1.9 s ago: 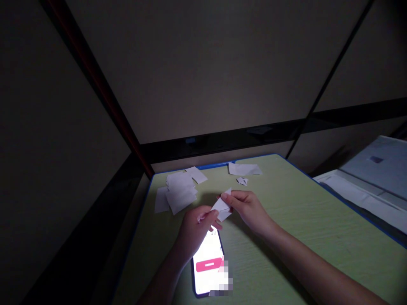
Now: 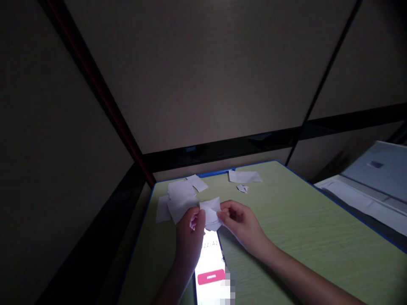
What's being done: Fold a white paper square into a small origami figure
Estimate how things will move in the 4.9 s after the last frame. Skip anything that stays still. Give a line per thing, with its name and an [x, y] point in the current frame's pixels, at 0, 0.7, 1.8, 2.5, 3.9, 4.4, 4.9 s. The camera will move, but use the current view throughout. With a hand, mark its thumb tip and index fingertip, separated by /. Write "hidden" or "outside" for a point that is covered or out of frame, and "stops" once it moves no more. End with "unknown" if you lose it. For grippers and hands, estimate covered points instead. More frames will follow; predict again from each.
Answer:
white folded origami paper: [211, 213] [212, 217] [214, 215] [214, 216] [217, 224] stops
left hand: [204, 212]/[206, 217] [206, 213]/[205, 210] [210, 215]/[210, 214] [210, 216]/[211, 221] [215, 222]/[216, 220] stops
right hand: [217, 214]/[218, 214] [220, 214]/[218, 214] [219, 215]/[219, 215] [220, 212]/[220, 215] [219, 218]/[219, 221] [220, 209]/[224, 225] [219, 215]/[220, 222]

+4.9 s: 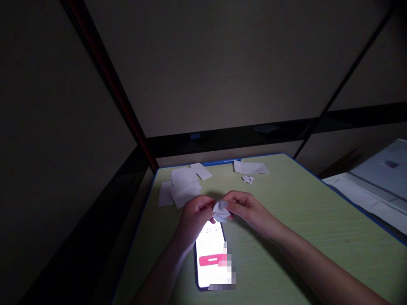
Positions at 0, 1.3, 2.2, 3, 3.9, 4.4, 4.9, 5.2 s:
left hand: [218, 207]/[217, 206] [217, 205]/[214, 203] [220, 209]/[223, 211] [219, 206]/[225, 207] [216, 203]/[219, 207] [218, 204]/[219, 211] [217, 204]/[220, 212] [220, 206]/[222, 215]
right hand: [224, 203]/[224, 209] [223, 202]/[219, 203] [223, 206]/[225, 209] [225, 197]/[228, 205] [222, 203]/[221, 204] [222, 201]/[223, 205] [223, 201]/[224, 206] [223, 197]/[222, 201]

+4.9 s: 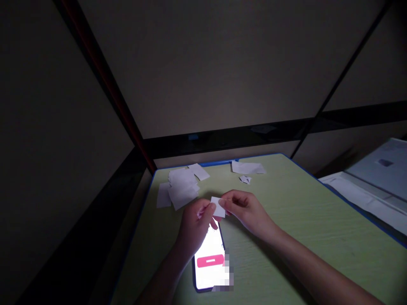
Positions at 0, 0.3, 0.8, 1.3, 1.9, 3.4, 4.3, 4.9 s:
white folded origami paper: [218, 207] [218, 204] [221, 207] [221, 213] [222, 217] [214, 205] [216, 206] [218, 207]
left hand: [214, 205]/[218, 213] [217, 207]/[220, 216] [219, 209]/[223, 223] [229, 222]/[227, 237] [229, 222]/[228, 240] [214, 204]/[213, 214] [217, 209]/[216, 217] [219, 211]/[219, 220]
right hand: [220, 202]/[222, 207] [220, 198]/[220, 202] [222, 202]/[224, 214] [219, 205]/[222, 219] [220, 207]/[222, 224] [216, 204]/[224, 215] [219, 199]/[219, 205] [221, 199]/[223, 205]

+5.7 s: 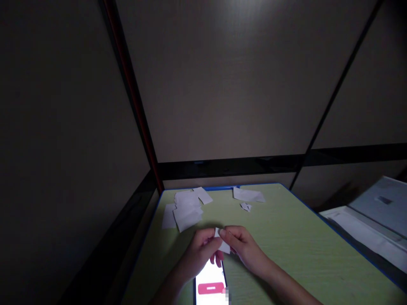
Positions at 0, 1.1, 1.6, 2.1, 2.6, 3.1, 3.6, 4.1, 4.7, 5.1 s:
white folded origami paper: [223, 241] [217, 228] [217, 231] [217, 232] [218, 231] [219, 235] stops
left hand: [222, 239]/[223, 251] [215, 229]/[215, 241] [214, 226]/[215, 233] [214, 226]/[216, 231] [215, 227]/[218, 231] [214, 230]/[218, 232] stops
right hand: [220, 231]/[227, 255] [224, 228]/[225, 224] [221, 234]/[220, 228] [222, 238]/[216, 231] [218, 238]/[221, 233] [220, 235]/[223, 239] [222, 236]/[222, 240] [222, 239]/[218, 237] stops

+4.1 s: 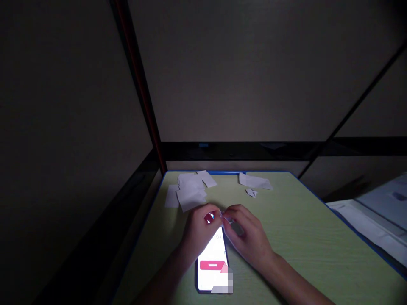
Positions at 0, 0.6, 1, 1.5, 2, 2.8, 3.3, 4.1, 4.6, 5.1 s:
right hand: [227, 222]/[223, 220] [228, 221]/[223, 219] [227, 222]/[222, 219] [228, 223]/[222, 219] [227, 216]/[228, 208] [225, 217]/[223, 211] [225, 217]/[222, 213] [224, 215]/[225, 225] stops

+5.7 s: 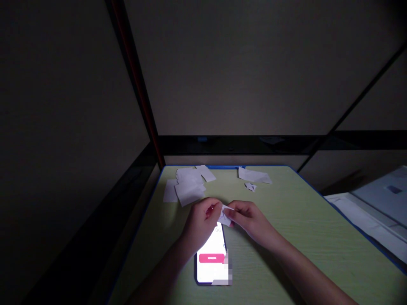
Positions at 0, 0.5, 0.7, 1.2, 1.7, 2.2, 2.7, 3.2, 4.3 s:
right hand: [224, 210]/[228, 221] [226, 210]/[228, 222] [225, 210]/[227, 223] [224, 211]/[226, 225] [224, 212]/[227, 226] [221, 213]/[229, 226] [221, 214]/[229, 227] [224, 214]/[231, 227] [228, 216]/[229, 208]

